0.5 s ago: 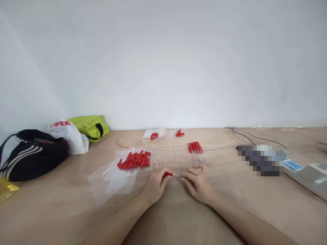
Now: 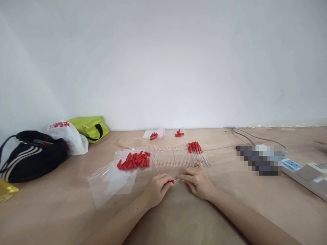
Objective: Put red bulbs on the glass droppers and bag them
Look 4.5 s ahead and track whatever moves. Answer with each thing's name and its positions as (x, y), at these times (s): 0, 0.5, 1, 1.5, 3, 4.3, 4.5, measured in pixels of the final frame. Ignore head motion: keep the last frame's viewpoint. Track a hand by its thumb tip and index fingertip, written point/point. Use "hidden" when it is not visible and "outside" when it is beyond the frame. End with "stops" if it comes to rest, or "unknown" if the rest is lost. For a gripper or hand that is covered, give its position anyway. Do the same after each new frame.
red rubber bulb: (170, 182) (171, 184) (186, 151) (190, 148) hidden hidden hidden
clear glass dropper tube: (179, 180) (178, 183) (192, 158) (193, 155) hidden hidden hidden
clear glass dropper tube: hidden hidden hidden hidden (182, 173) (179, 179) (179, 179)
left hand: (173, 182)/(175, 186) (174, 184)/(174, 188) (165, 179)/(168, 174) (166, 179)/(169, 178) (170, 180)/(171, 176) (171, 179)/(174, 183) (172, 180)/(173, 183)
right hand: (185, 178)/(177, 181) (182, 181)/(181, 188) (192, 159)/(189, 159) (191, 152)/(191, 154) (187, 175)/(181, 175) (184, 178)/(179, 179) (184, 178)/(180, 181)

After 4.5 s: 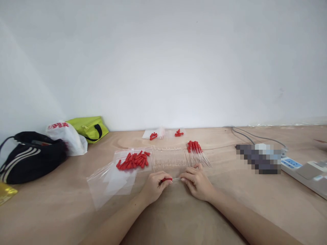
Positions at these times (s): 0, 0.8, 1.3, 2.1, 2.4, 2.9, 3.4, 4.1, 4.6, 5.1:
red rubber bulb: (168, 180) (168, 180) (193, 145) (201, 148) stops
clear glass dropper tube: (178, 179) (177, 179) (199, 154) (206, 158) (207, 158) hidden hidden hidden hidden hidden
red rubber bulb: hidden hidden hidden hidden hidden hidden hidden (155, 159) (166, 176) (167, 177)
clear glass dropper tube: hidden hidden hidden hidden hidden hidden hidden (190, 167) (180, 175) (177, 177)
left hand: (171, 180)/(172, 183) (172, 180)/(172, 184) (166, 177)/(169, 169) (166, 177)/(169, 176) (166, 177)/(169, 175) (163, 173)/(164, 175) (141, 156)/(140, 154) (155, 160)/(156, 161) (167, 176)/(169, 180) (170, 178)/(172, 180)
right hand: (184, 178)/(180, 181) (179, 178)/(180, 186) (199, 153)/(196, 153) (207, 154)/(206, 157) (208, 154)/(208, 156) (193, 154)/(193, 156) (188, 154)/(188, 157) (192, 169)/(192, 173) (185, 177)/(180, 179) (182, 180)/(177, 180)

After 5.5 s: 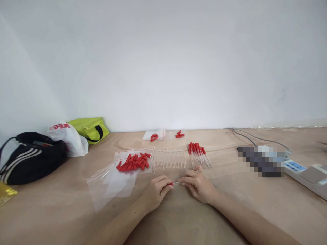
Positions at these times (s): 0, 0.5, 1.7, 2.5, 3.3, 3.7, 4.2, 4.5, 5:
red rubber bulb: (170, 184) (170, 186) (202, 149) hidden hidden hidden hidden hidden hidden
clear glass dropper tube: (179, 182) (178, 186) (208, 159) hidden hidden hidden hidden hidden hidden
red rubber bulb: hidden hidden hidden hidden (154, 162) (167, 179) (168, 178) (168, 180) (171, 184)
clear glass dropper tube: hidden hidden hidden hidden (187, 161) (181, 175) (179, 178) (179, 180) (180, 182)
left hand: (172, 184)/(174, 188) (174, 187)/(173, 190) (169, 185)/(172, 183) (144, 161)/(143, 161) (153, 164)/(154, 166) (169, 181)/(172, 173) (170, 180)/(170, 181) (172, 181)/(171, 183) (173, 184)/(174, 187)
right hand: (184, 181)/(177, 183) (183, 184)/(179, 189) (206, 155)/(206, 157) (187, 159)/(188, 162) (188, 162)/(188, 165) (191, 178)/(182, 175) (187, 180)/(182, 182) (185, 181)/(181, 183) (185, 181)/(178, 181)

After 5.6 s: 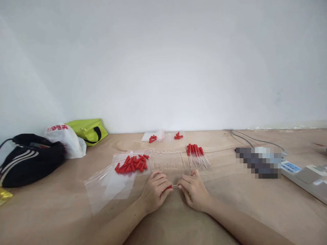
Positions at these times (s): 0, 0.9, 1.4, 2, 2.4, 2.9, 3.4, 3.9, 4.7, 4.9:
red rubber bulb: (170, 187) (201, 146) (209, 152) stops
clear glass dropper tube: (177, 186) (206, 156) hidden hidden hidden hidden hidden hidden hidden hidden
clear glass dropper tube: hidden hidden hidden hidden hidden (186, 162) (185, 176) (179, 178) (178, 183) (177, 184)
left hand: (172, 187)/(174, 189) (169, 191)/(173, 181) (169, 191)/(173, 181) (169, 191)/(173, 181) (151, 168)/(151, 169) (146, 164)/(145, 165) (167, 187)/(165, 186) (169, 179)/(172, 181) (171, 183)/(172, 188) (171, 185)/(172, 190)
right hand: (182, 185)/(179, 190) (204, 153)/(204, 154) (203, 156)/(203, 157) (193, 159)/(194, 161) (185, 158)/(185, 157) (192, 169)/(186, 162) (190, 178)/(185, 177) (184, 180)/(178, 179) (182, 182)/(175, 183) (181, 183)/(178, 188)

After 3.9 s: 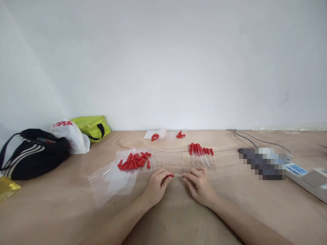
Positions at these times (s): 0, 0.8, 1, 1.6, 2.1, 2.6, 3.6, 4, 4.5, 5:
red rubber bulb: (170, 176) (171, 181) (171, 183) (171, 180) (208, 151) hidden hidden hidden hidden hidden
clear glass dropper tube: (180, 176) (179, 181) (179, 182) (180, 180) (212, 158) hidden hidden hidden hidden hidden
red rubber bulb: hidden hidden hidden hidden hidden hidden (148, 164) (158, 168) (166, 176) (170, 179)
clear glass dropper tube: hidden hidden hidden hidden hidden hidden hidden hidden (188, 174) (179, 180)
left hand: (171, 176)/(174, 179) (173, 181)/(174, 186) (173, 183)/(174, 187) (170, 184)/(174, 177) (169, 185)/(173, 182) (162, 175)/(163, 173) (148, 165)/(149, 160) (157, 171)/(160, 168) (167, 178)/(171, 176) (170, 180)/(173, 181)
right hand: (186, 178)/(180, 178) (184, 180)/(177, 181) (183, 181)/(179, 186) (183, 180)/(181, 182) (210, 155)/(210, 154) (197, 159)/(195, 153) (186, 155)/(186, 154) (184, 155)/(183, 153) (192, 177)/(187, 176) (186, 181)/(181, 183)

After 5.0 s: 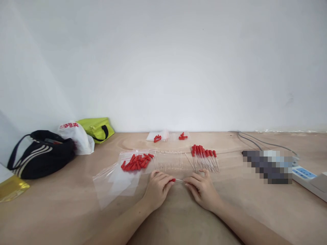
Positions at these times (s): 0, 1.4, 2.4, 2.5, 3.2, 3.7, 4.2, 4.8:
red rubber bulb: (172, 180) (184, 157) (191, 152) stops
clear glass dropper tube: (182, 181) (191, 166) hidden hidden hidden hidden hidden hidden
red rubber bulb: hidden hidden hidden hidden (168, 182) (171, 179) (173, 185) (173, 187)
clear glass dropper tube: hidden hidden hidden hidden (189, 172) (181, 180) (182, 184) (180, 187)
left hand: (173, 181)/(176, 182) (167, 180)/(171, 170) (150, 165)/(149, 163) (147, 162)/(144, 161) (170, 184)/(173, 181) (171, 180)/(172, 183) (174, 184)/(177, 189) (175, 187)/(176, 190)
right hand: (189, 182)/(184, 184) (192, 167)/(190, 168) (188, 161)/(190, 163) (189, 164)/(191, 166) (195, 176)/(189, 173) (188, 183)/(182, 183) (187, 183)/(179, 184) (185, 184)/(182, 190)

